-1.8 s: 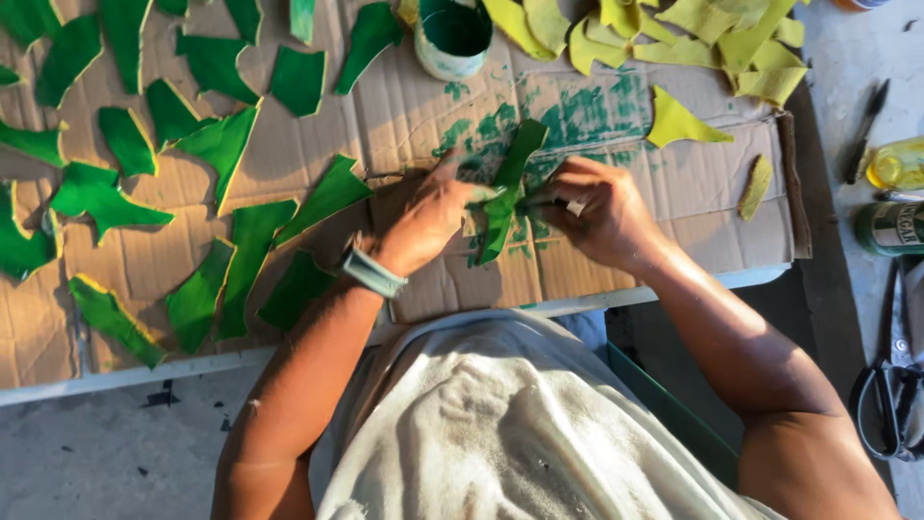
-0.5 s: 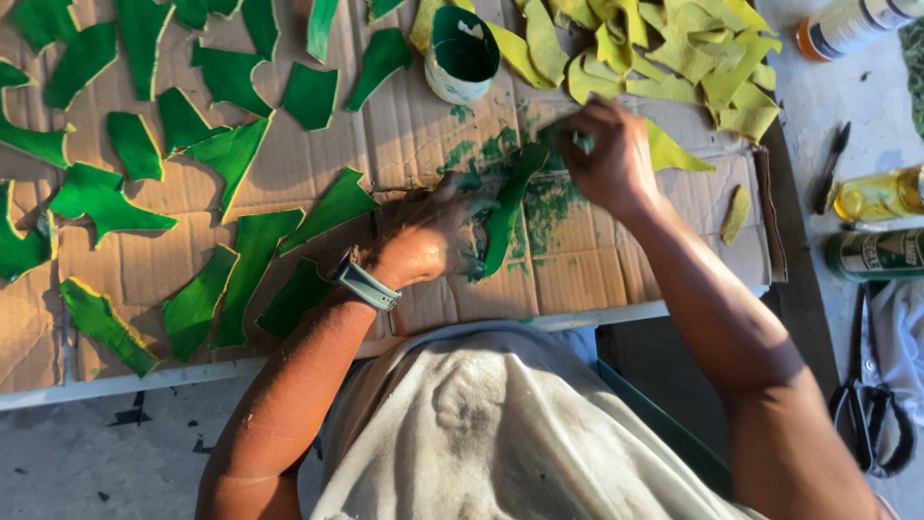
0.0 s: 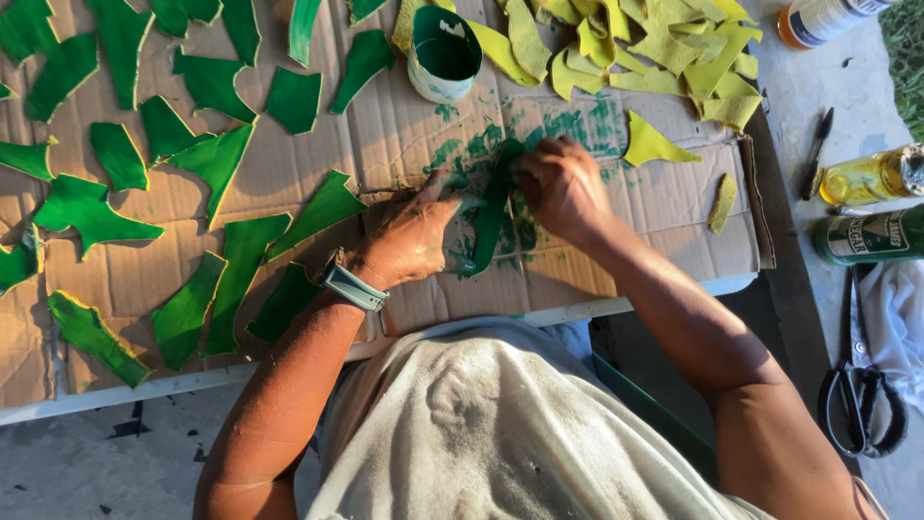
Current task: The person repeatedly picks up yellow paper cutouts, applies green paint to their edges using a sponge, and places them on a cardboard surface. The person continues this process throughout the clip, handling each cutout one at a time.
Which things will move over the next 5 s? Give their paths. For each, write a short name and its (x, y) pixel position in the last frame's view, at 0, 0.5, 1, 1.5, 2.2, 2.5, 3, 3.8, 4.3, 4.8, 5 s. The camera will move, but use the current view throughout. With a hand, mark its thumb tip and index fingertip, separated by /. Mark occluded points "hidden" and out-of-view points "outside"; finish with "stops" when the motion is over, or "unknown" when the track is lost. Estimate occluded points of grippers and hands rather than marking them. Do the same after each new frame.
paint-soaked sponge: (517, 162) (480, 253) (517, 138) (487, 229) (589, 139) (598, 134) (599, 139) (622, 125) (603, 117) (601, 118) (593, 124)
long curved green cutout: (492, 209) (496, 197) (488, 205) (497, 194) (506, 199) (528, 203) (524, 211) outside outside outside outside
left hand: (437, 241)/(461, 204) (437, 232)/(471, 195) (436, 245)/(448, 208) (436, 231)/(472, 193) (462, 248)/(458, 196) (493, 158)/(511, 143) (512, 137)/(507, 143) (96, 158)/(70, 151) outside outside outside
right hand: (520, 180)/(516, 172) (507, 249)/(500, 238) (525, 137)/(522, 130) (500, 237)/(497, 227) (600, 141)/(599, 131) (600, 143)/(606, 137) (603, 144)/(606, 138) (630, 130)/(631, 128) (607, 119)/(595, 105) (610, 124)/(612, 123) (602, 130)/(605, 124)

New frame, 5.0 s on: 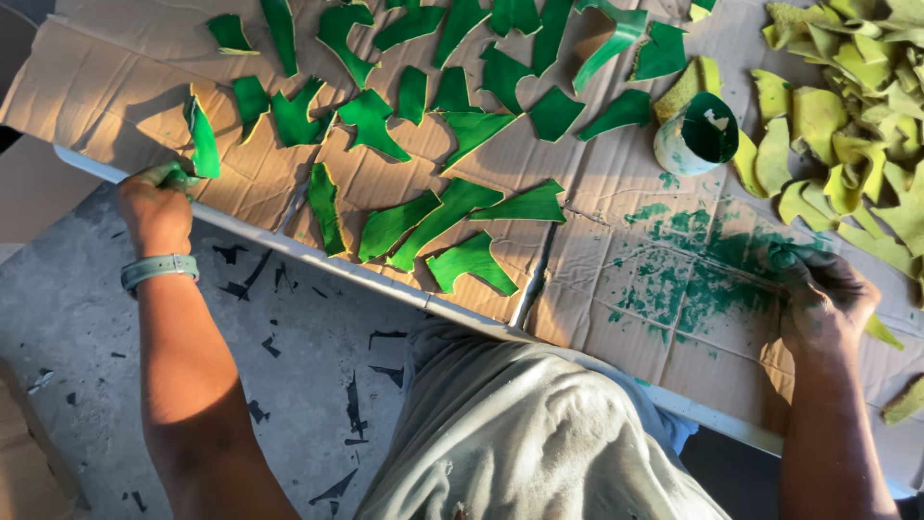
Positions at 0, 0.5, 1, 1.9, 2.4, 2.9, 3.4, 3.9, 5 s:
paint-soaked sponge: (781, 259) (798, 249) (838, 214) (816, 155) (686, 262) (672, 236) (649, 311) (712, 259) (684, 239)
long curved green cutout: (202, 140) (238, 102) stops
triangular green cutout: (530, 205) (530, 205) (530, 205) (667, 256) (670, 264) (660, 278) (669, 263) (673, 266) (684, 270)
left hand: (182, 181)/(185, 168) (279, 186)/(272, 171) (442, 224)/(448, 192) (645, 227)/(677, 208) (626, 232)/(650, 217) (626, 221)/(652, 205) (622, 221)/(642, 209) (621, 221)/(636, 211) (625, 227)/(638, 219)
right hand: (787, 268)/(795, 263) (796, 246)/(801, 243) (835, 213)/(839, 213) (805, 170)/(815, 160) (684, 276)/(685, 263) (668, 262)/(672, 256) (658, 327)/(659, 314) (697, 274)/(699, 264) (692, 254)/(691, 247)

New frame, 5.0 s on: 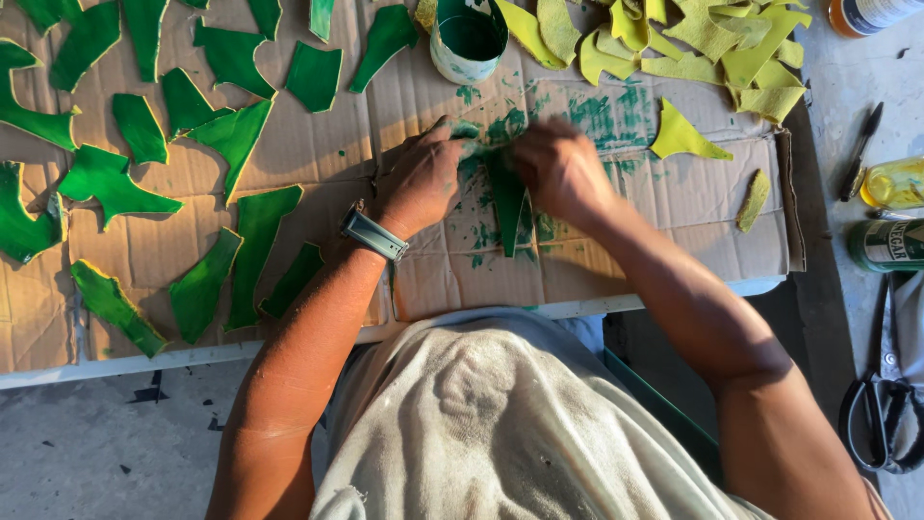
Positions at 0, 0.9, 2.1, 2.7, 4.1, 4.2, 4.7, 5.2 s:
paint-soaked sponge: (504, 156) (606, 156) (583, 30) outside (498, 223) (481, 230) (513, 145) (531, 131)
triangular green cutout: (507, 199) (387, 103) stops
long flared green cutout: (257, 246) (257, 246) (273, 214) (321, 214) (500, 158) (503, 151) (495, 170) (497, 168)
left hand: (451, 167)/(460, 152) (480, 206)/(467, 141) (256, 208)/(243, 182) (321, 180)/(330, 154) (442, 206)/(459, 152) (439, 212)/(459, 162) (445, 223)/(452, 160) (438, 227)/(447, 159)
right hand: (519, 167)/(514, 162) (612, 157)/(618, 151) (584, 46)/(586, 18) outside (514, 227)/(508, 216) (506, 244)/(500, 232) (517, 171)/(510, 163) (526, 149)/(519, 142)

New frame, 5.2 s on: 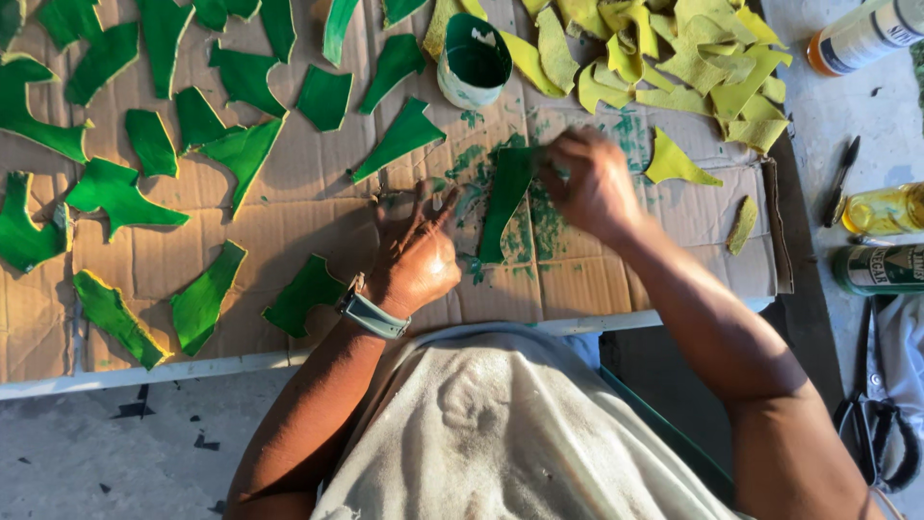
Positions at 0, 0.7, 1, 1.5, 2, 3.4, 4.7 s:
paint-soaked sponge: (540, 159) (553, 143) (537, 194) (529, 127) (547, 123) (593, 120) (647, 91)
long flared green cutout: (507, 195) (509, 192) (510, 193) (507, 199) (505, 194) (508, 182) (323, 178)
left hand: (445, 249)/(457, 184) (450, 258)/(453, 189) (443, 244)/(452, 185) (451, 259)/(448, 190) (443, 254)/(447, 189) (457, 259)/(465, 255) (317, 240)/(277, 208)
right hand: (535, 176)/(528, 170) (550, 153)/(549, 144) (537, 209)/(531, 198) (529, 148)/(523, 142) (546, 135)/(537, 134) (596, 125)/(598, 113) (645, 100)/(651, 93)

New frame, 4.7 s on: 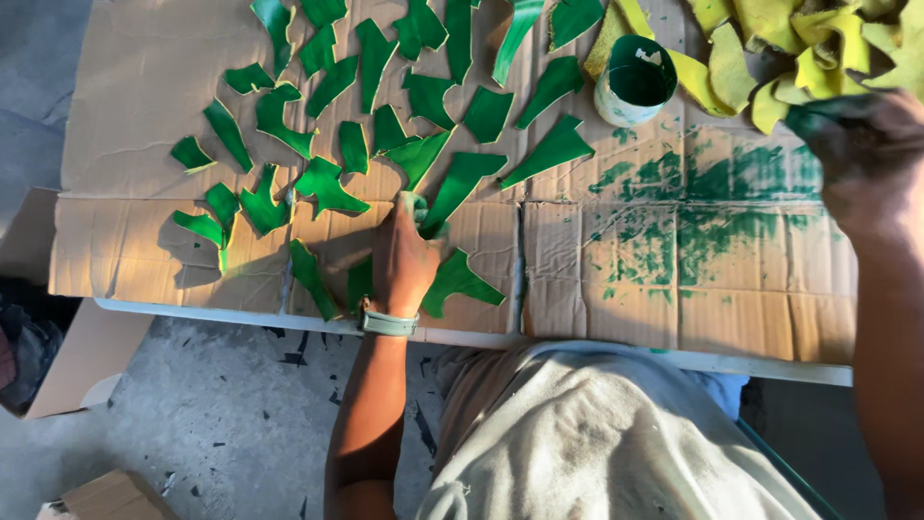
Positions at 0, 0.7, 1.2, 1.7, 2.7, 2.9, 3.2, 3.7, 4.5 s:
paint-soaked sponge: (806, 120) (632, 47) (752, 62) (828, 80) (604, 202) (599, 200) (605, 196) (649, 179) (698, 175)
wide notched green cutout: (458, 282) (463, 264) (494, 296) (630, 230) (605, 223) (605, 221) (612, 224) (614, 215) (625, 210)
left hand: (446, 237)/(420, 206) (439, 273)/(449, 249) (462, 289)/(461, 263) (569, 216)/(573, 210) (561, 202)/(574, 188) (554, 212)/(566, 192) (562, 215)/(578, 173) (558, 219)/(580, 178) (553, 221)/(577, 180)
right hand: (801, 129)/(810, 122) (639, 51)/(641, 44) (762, 63)/(763, 53) (826, 99)/(842, 83) (618, 241)/(616, 234) (622, 232)/(619, 225) (623, 213)/(617, 202) (644, 208)/(643, 198) (679, 195)/(676, 186)

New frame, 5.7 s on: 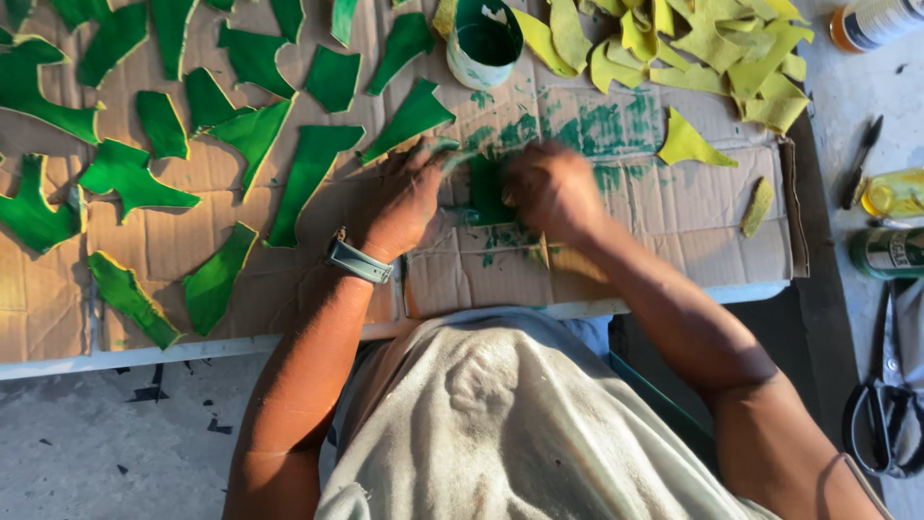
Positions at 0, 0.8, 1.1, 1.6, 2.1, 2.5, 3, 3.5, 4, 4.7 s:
paint-soaked sponge: (505, 176) (497, 221) (497, 185) (495, 141) (645, 108) (645, 293) (610, 243) (604, 196) (588, 194) (530, 29)
wide notched green cutout: (488, 191) (493, 191) (491, 202) (491, 192) (500, 198) (495, 204) (507, 229) (4, 200) (39, 340) (21, 364)
left hand: (430, 195)/(453, 158) (426, 204)/(457, 158) (427, 202)/(455, 159) (429, 203)/(442, 147) (422, 207)/(451, 158) (442, 195)/(453, 163) (464, 194)/(458, 180) outside outside (219, 282)/(191, 255)
right hand: (524, 178)/(519, 171) (501, 219)/(505, 212) (504, 196)/(506, 187) (509, 149)/(507, 138) (631, 112)/(623, 111) (651, 283)/(641, 289) (624, 238)/(608, 235) (619, 193)/(605, 192) (600, 193)/(591, 197) (527, 32)/(523, 18)

